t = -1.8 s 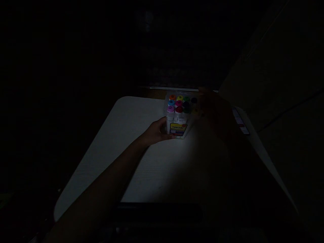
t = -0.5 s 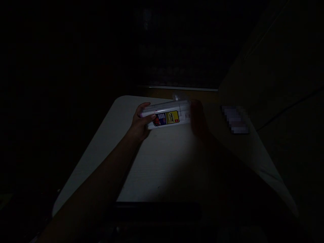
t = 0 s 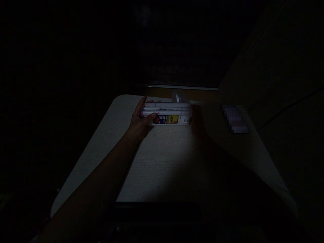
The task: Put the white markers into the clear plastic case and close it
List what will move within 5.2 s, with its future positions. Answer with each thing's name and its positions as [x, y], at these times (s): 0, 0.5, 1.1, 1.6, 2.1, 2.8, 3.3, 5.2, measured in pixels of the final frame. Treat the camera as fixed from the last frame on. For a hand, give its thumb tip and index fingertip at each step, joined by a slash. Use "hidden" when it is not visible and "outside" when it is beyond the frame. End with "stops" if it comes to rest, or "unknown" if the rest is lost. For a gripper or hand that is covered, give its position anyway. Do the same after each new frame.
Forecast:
bunch of white markers with red and pink caps: hidden hidden hidden hidden [172, 109] [175, 113] [175, 114] [205, 129]
right hand: [194, 105]/[187, 109] [193, 109]/[185, 111] [191, 110]/[187, 111] [189, 115]/[186, 110] [190, 117]/[190, 110] [191, 125]/[187, 110] [193, 124]/[188, 109] [204, 135]/[204, 122]

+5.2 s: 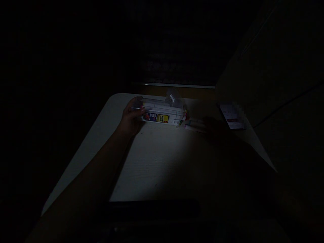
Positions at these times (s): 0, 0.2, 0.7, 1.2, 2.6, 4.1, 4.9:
bunch of white markers with red and pink caps: [201, 126] [201, 127] [202, 128] [202, 128] [202, 128] [202, 128] [201, 142]
bunch of white markers with mixed color caps: hidden hidden [167, 112] [169, 112] [201, 121] hidden [204, 126]
left hand: [147, 109]/[140, 97] [147, 109]/[141, 98] [146, 109]/[142, 99] [147, 110]/[142, 99] [147, 110]/[141, 97] [143, 106]/[140, 99] [140, 104]/[137, 99]
right hand: [200, 133]/[200, 119] [199, 132]/[199, 119] [185, 122]/[178, 112] [183, 122]/[181, 115] [212, 130]/[210, 118] [187, 129]/[180, 114] [184, 157]/[181, 141]

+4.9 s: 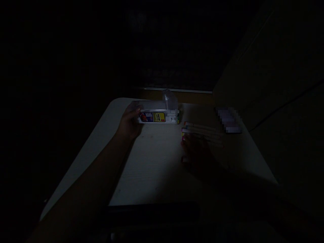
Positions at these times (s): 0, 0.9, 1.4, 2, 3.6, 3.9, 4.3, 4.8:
right hand: [183, 160]/[180, 145] [187, 144]/[188, 129] [173, 124]/[168, 115] [185, 125]/[180, 120] [201, 118]/[201, 111] [204, 115]/[202, 105] [187, 124]/[190, 112] [176, 121]/[168, 119]

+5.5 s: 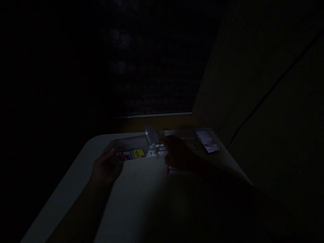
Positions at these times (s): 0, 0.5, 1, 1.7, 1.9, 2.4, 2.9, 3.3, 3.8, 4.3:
clear plastic marker case: [136, 148] [134, 146] [127, 145] [118, 143] [119, 144] [121, 144] [121, 145] [126, 140] [123, 140] [109, 143]
bunch of white markers with yellow and blue caps: [150, 151] [165, 145] [155, 148] [140, 152] [140, 153] [148, 153] [155, 150] [153, 156] [152, 154] [154, 153]
right hand: [166, 156]/[161, 145] [176, 143]/[173, 142] unknown

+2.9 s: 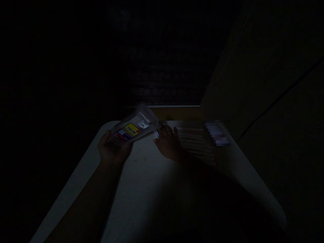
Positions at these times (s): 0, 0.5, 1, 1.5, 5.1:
clear plastic marker case: [133, 128] [139, 123] [136, 123] [123, 124] [127, 133]
white marker with green cap: [190, 130] [190, 130] [190, 130] hidden [183, 131]
left hand: [109, 130]/[119, 124] [114, 125]/[126, 122] [146, 141]/[138, 125] [137, 137]/[126, 123] [115, 129]/[124, 121]
right hand: [155, 138]/[159, 128] [147, 139]/[148, 124] [145, 135]/[143, 113] [158, 130]/[153, 118] [176, 133]/[176, 131]

